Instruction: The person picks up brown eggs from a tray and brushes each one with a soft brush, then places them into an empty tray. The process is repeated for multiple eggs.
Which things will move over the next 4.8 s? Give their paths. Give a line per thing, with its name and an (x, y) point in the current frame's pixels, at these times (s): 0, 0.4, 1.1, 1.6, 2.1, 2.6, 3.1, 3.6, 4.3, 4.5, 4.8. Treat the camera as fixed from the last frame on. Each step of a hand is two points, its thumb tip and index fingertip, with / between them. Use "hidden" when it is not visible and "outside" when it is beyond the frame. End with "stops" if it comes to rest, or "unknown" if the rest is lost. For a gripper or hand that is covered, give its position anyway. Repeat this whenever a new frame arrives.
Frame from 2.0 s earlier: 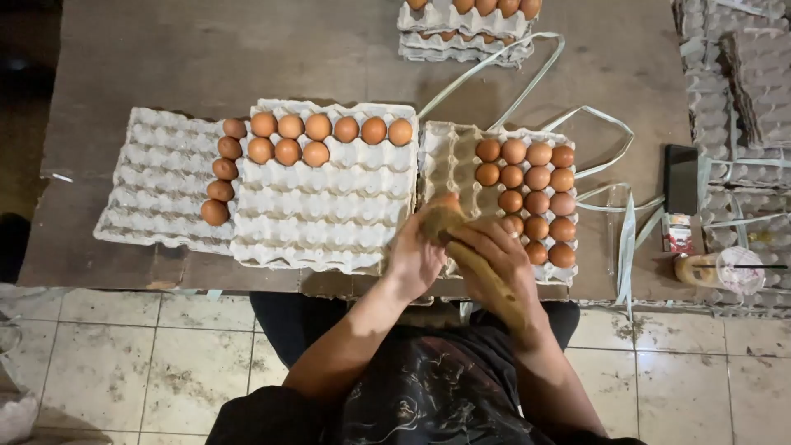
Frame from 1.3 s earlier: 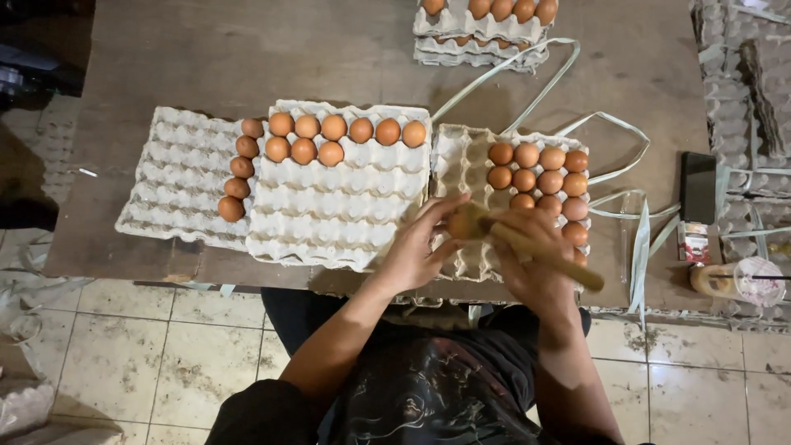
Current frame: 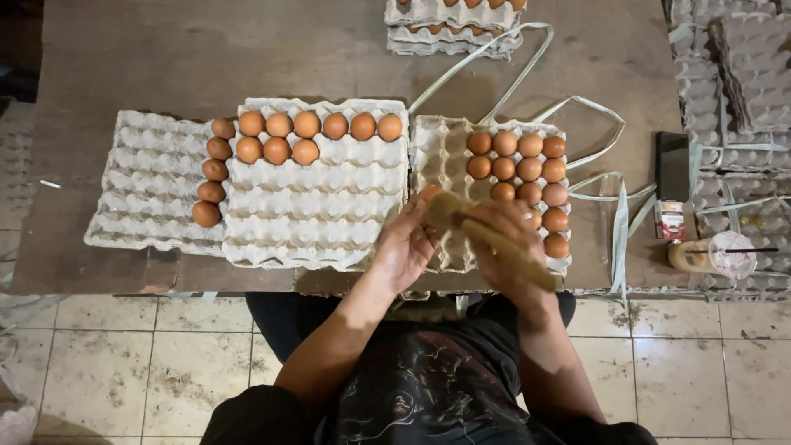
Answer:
wooden-handled brush: (492, 240) (490, 246) (484, 242) (479, 242) (488, 251) (617, 272) (602, 280) (496, 252) (486, 263) (476, 275) (479, 266)
brown egg: (431, 203) (429, 209) (424, 211) (336, 150) stops
brown egg: (505, 218) (505, 218) (505, 218) (505, 218) (505, 218) (505, 218) (502, 218) (434, 192) (421, 234) (410, 223) (411, 223)
left hand: (418, 204)/(428, 187) (415, 205)/(432, 184) (409, 200)/(430, 192) (347, 162)/(336, 136) (344, 159)/(332, 141) (499, 228)/(502, 203) (512, 225)/(512, 216) (424, 186)/(436, 170) (407, 226)/(426, 213) (390, 210)/(418, 198) (397, 220)/(420, 204)
right hand: (469, 228)/(464, 226) (454, 235)/(452, 235) (464, 228)/(456, 220) (460, 236)/(460, 231) (467, 247)/(467, 242) (583, 235)/(598, 234) (562, 247)/(577, 242) (481, 252)/(480, 243) (447, 239)/(455, 228) (439, 251)/(435, 247) (440, 247)/(438, 255)

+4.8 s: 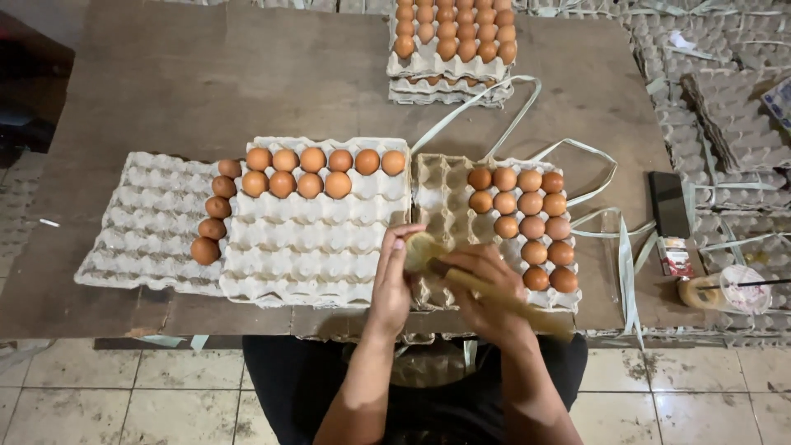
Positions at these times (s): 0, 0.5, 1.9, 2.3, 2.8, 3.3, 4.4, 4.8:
wooden-handled brush: (489, 290) (477, 278) (478, 296) (469, 301) (475, 296) (465, 312) (479, 305) (491, 291)
brown egg: (417, 247) (397, 246) (407, 257) (406, 253) (403, 256) (402, 254) (421, 257) (412, 252)
left hand: (401, 244)/(425, 229) (387, 247)/(396, 225) (393, 256)/(405, 236) (390, 252)/(410, 233) (387, 260)/(404, 239) (387, 252)/(411, 234) (422, 274)/(418, 234) (414, 270)/(405, 236)
right hand: (447, 271)/(445, 280) (435, 267)/(437, 267) (440, 270)/(444, 262) (434, 283)/(433, 283) (445, 273)/(442, 280) (425, 289)/(426, 296) (444, 287)/(437, 290) (448, 271)/(456, 272)

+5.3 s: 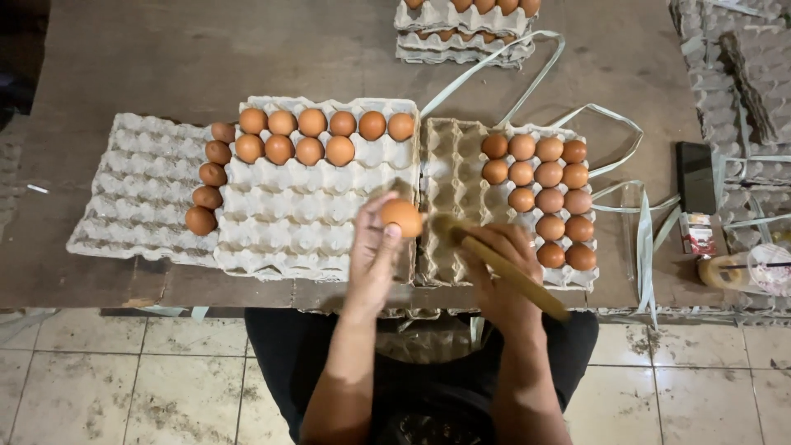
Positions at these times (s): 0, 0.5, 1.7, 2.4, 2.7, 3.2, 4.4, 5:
wooden-handled brush: (499, 265) (487, 256) (494, 260) (528, 253) (513, 255) (474, 282) (487, 278) (499, 268)
brown egg: (400, 219) (368, 149) stops
brown egg: (494, 171) (494, 171) hidden (426, 216) (424, 220) (409, 219) (416, 219) (422, 219)
left hand: (394, 223)/(389, 193) (371, 169)/(366, 137) (506, 158)/(504, 142) (431, 236)/(422, 195) (424, 238)/(426, 193) (385, 216)/(411, 193) (403, 223)/(417, 197) (408, 223)/(425, 203)
right hand: (461, 244)/(465, 243) (468, 250)/(469, 243) (473, 252)/(471, 247) (458, 248)/(470, 231) (452, 251)/(459, 243) (433, 263)/(429, 263) (446, 255)/(447, 254) (463, 245)/(458, 247)

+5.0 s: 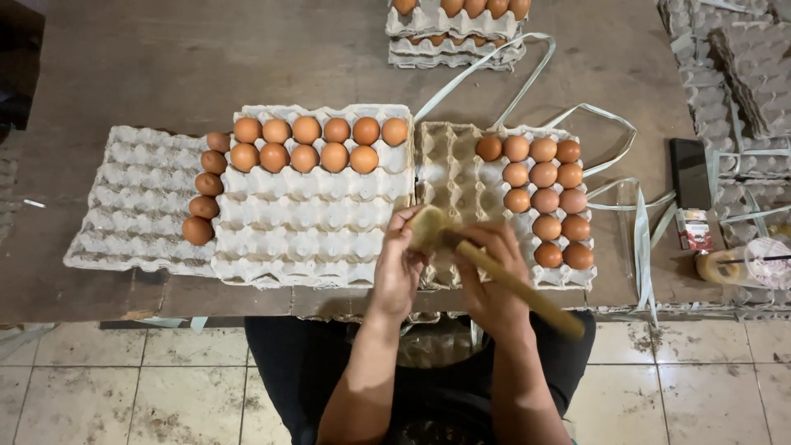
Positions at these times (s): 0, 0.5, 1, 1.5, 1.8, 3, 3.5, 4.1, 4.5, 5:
wooden-handled brush: (497, 272) (522, 276) (503, 272) (487, 274) (485, 276) (489, 274) (495, 259) (478, 263) (474, 267) (475, 276)
brown egg: (419, 225) (435, 223) (430, 222) (407, 225) (402, 225) (418, 229) (395, 206) (393, 159) stops
left hand: (405, 229)/(421, 208) (447, 245)/(432, 201) (439, 238)/(429, 192) (386, 224)/(409, 196) (388, 232)/(406, 202) (401, 234)/(424, 213) (400, 221)/(383, 193) (394, 170)/(394, 150) (478, 153)/(473, 132) (500, 151)/(509, 128)
right hand: (460, 250)/(456, 252) (469, 257)/(481, 237) (462, 248)/(459, 251) (451, 248)/(452, 249) (441, 257)/(445, 249) (452, 251)/(453, 254) (461, 246)/(467, 241) (455, 263)/(455, 256) (450, 261)/(453, 259) (452, 267)/(452, 265)

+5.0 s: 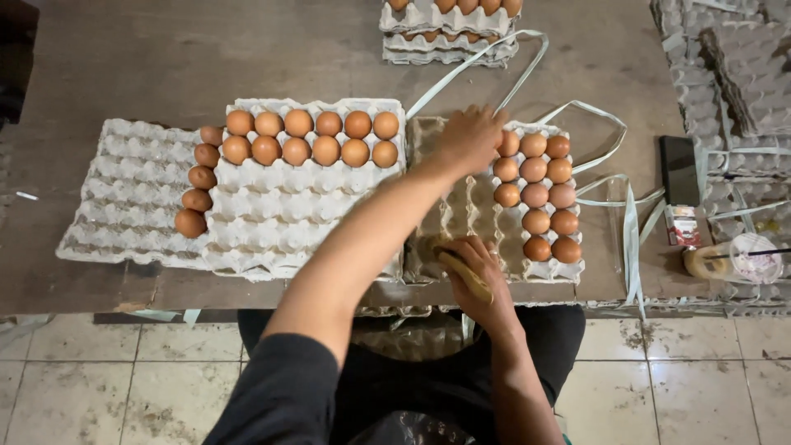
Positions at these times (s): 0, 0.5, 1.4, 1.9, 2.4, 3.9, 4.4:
wooden-handled brush: (463, 271) (462, 258) (473, 245) (470, 270) (469, 273) (468, 276) (474, 268)
brown egg: (483, 136) (431, 131) (374, 210) (388, 220) (396, 222) (405, 221) (408, 221)
left hand: (491, 148)/(499, 125) (442, 158)/(446, 103) (364, 216)/(364, 185) (374, 220)/(392, 192) (382, 227)/(400, 199) (386, 223)/(412, 206) (391, 224)/(414, 203)
right hand: (441, 262)/(441, 260) (441, 258)/(442, 253) (441, 235)/(447, 239) (415, 264)/(421, 244) (412, 261)/(419, 258) (420, 260)/(424, 258) (434, 245)/(433, 245)

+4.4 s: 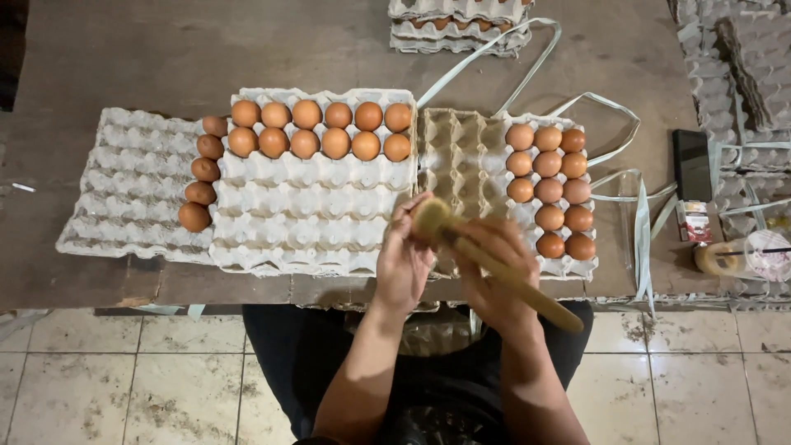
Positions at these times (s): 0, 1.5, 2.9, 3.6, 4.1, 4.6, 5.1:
wooden-handled brush: (497, 267) (496, 263) (487, 276) (492, 250) (516, 250) (619, 225) (635, 234)
brown egg: (425, 216) (427, 220) (416, 224) (226, 173) (239, 171) (242, 170) (235, 172)
left hand: (409, 220)/(431, 198) (418, 225)/(434, 206) (402, 221)/(422, 203) (241, 186)/(207, 164) (249, 182)/(229, 157) (250, 185)/(226, 160) (259, 199)/(229, 171)
right hand: (454, 242)/(454, 242) (450, 239)/(457, 237) (438, 256)/(443, 258) (466, 244)/(468, 240) (484, 240)/(489, 235) (581, 248)/(610, 246) (588, 246)/(605, 238)

